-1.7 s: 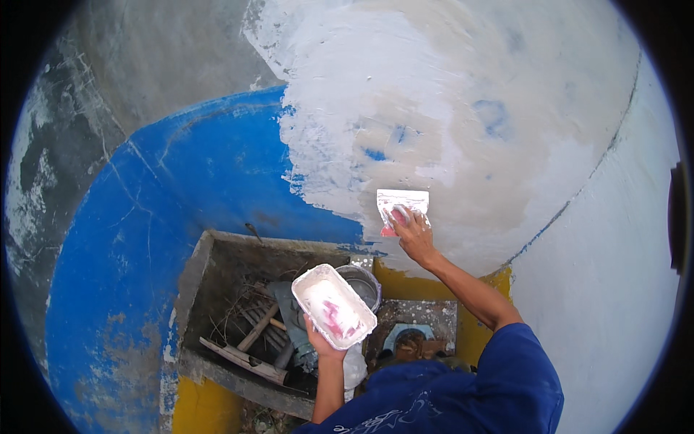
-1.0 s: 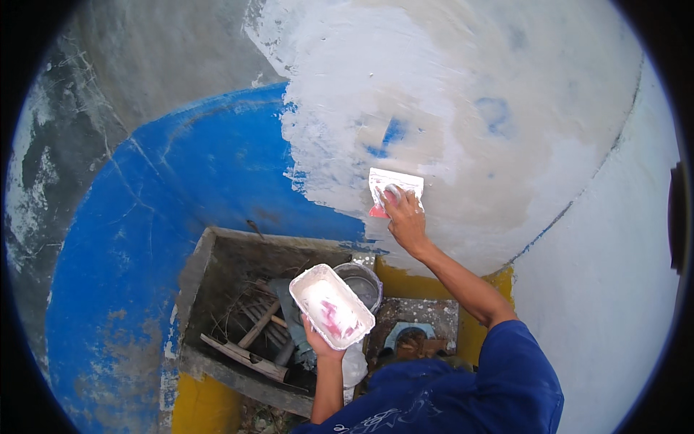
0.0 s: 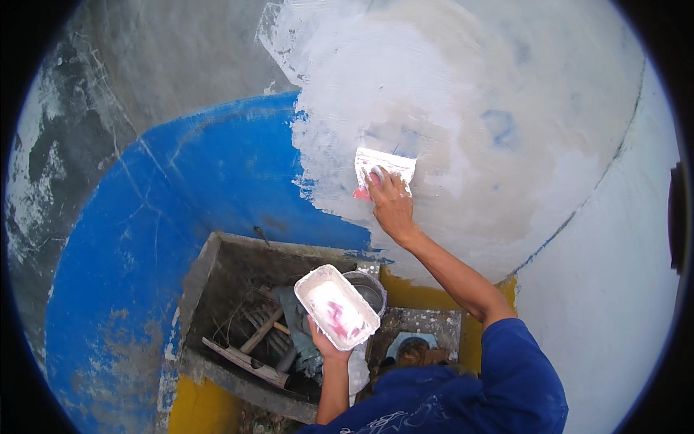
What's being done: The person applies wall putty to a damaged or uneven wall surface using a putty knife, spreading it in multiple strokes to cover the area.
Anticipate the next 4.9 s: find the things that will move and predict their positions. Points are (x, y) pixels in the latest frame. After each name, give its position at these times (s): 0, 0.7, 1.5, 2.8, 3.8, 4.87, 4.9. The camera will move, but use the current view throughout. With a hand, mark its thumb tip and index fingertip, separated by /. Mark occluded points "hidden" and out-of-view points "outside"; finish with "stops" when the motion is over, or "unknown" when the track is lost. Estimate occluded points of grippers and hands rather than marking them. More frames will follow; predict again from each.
red putty scraper coated in white putty: (384, 173) (385, 222) (409, 190) (421, 168) (394, 204) (384, 196) (384, 196)
rectangular pink plastic tub of putty: (337, 307) (334, 308) (330, 309) stops
right hand: (381, 192)/(369, 172) (385, 236)/(374, 220) (408, 213)/(396, 190) (418, 197)/(405, 170) (397, 225)/(383, 204) (385, 218)/(371, 201) (387, 214)/(374, 196)

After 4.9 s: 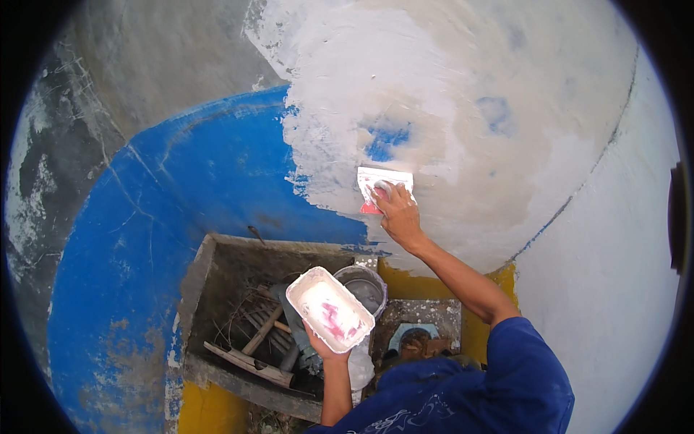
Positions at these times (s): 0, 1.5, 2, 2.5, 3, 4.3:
red putty scraper coated in white putty: (384, 189) (402, 175) (380, 203) (406, 193) (391, 168) (421, 224)
right hand: (388, 208)/(373, 189) (401, 196)/(389, 173) (382, 224)/(369, 205) (405, 214)/(392, 195) (390, 193)/(376, 171) (432, 225)/(430, 220)

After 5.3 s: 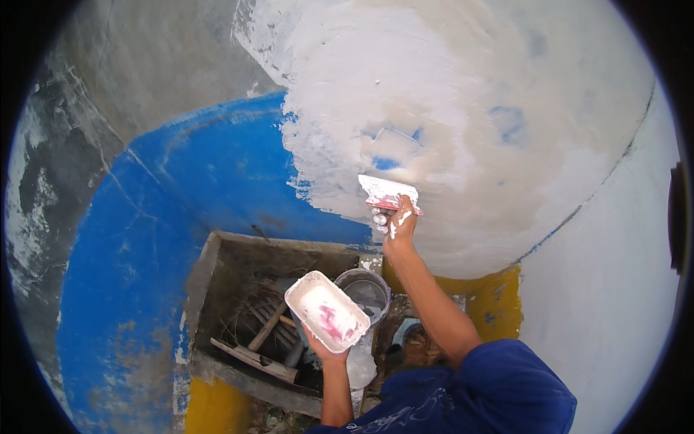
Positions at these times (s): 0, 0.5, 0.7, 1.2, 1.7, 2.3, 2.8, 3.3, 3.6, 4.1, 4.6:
red putty scraper coated in white putty: (390, 194) (417, 143) (422, 135) (436, 180) (429, 187) (358, 152) (365, 147) (388, 153) (390, 175) (383, 198) (383, 174)
right hand: (399, 193)/(391, 193) (428, 134)/(414, 142) (446, 132)/(434, 140) (444, 189)/(441, 183) (444, 192)/(430, 182) (373, 173)/(367, 172) (383, 168)/(378, 165) (405, 180)/(403, 172) (409, 186)/(402, 181) (384, 198)/(376, 204) (379, 167)/(381, 176)

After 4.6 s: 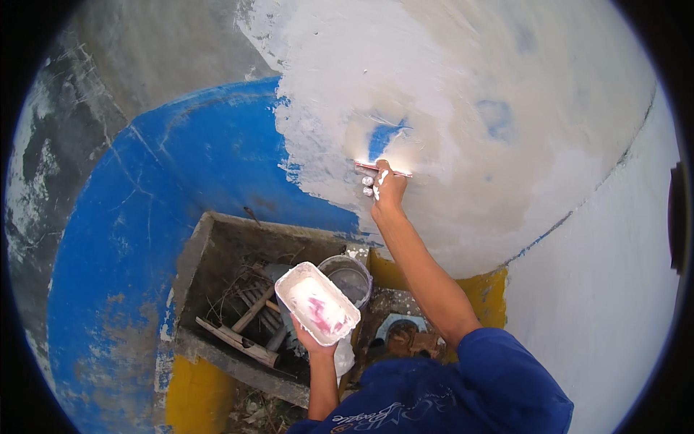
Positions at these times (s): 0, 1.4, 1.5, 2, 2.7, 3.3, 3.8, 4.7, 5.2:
red putty scraper coated in white putty: (383, 167) (405, 194) (400, 194) (373, 202) (359, 125) (401, 196) (381, 119) (396, 244) (377, 263)
rectangular pink plastic tub of putty: (318, 304) (322, 302) (323, 302) (327, 301) (322, 302) (323, 302) (324, 301) (336, 299) (336, 297)
right hand: (379, 159)/(381, 170) (396, 195)/(394, 195) (395, 194)/(394, 194) (365, 202)/(364, 204) (349, 124)/(345, 124) (396, 198)/(396, 199) (370, 115)/(371, 125) (410, 248)/(407, 234) (385, 274)/(380, 260)

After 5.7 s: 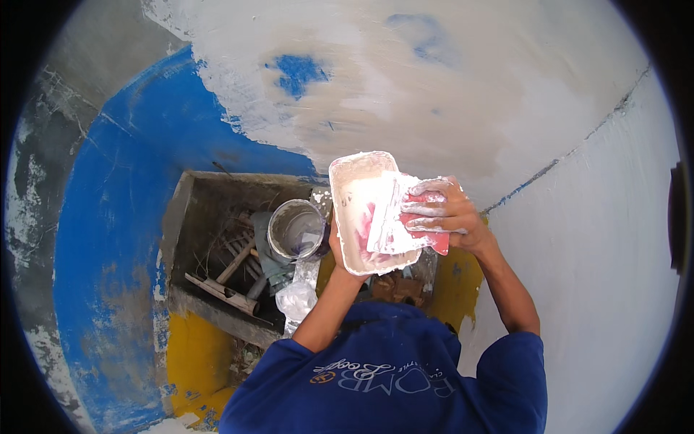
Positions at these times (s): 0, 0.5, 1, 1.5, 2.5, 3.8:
red putty scraper coated in white putty: (408, 215) (412, 219) (453, 163) (405, 224) (359, 215) (335, 235)
rectangular pink plastic tub of putty: (372, 213) (366, 230) (286, 262) (341, 258) (306, 251) (320, 240)
left hand: (336, 211)/(370, 192) (334, 225)/(360, 208) (257, 276)/(278, 249) (302, 258)/(327, 237) (278, 251)/(298, 232) (284, 249)/(307, 221)
right hand: (427, 237)/(412, 227) (432, 237)/(417, 226) (439, 177)/(439, 163) (425, 228)/(421, 210) (365, 215)/(365, 207) (336, 247)/(331, 228)

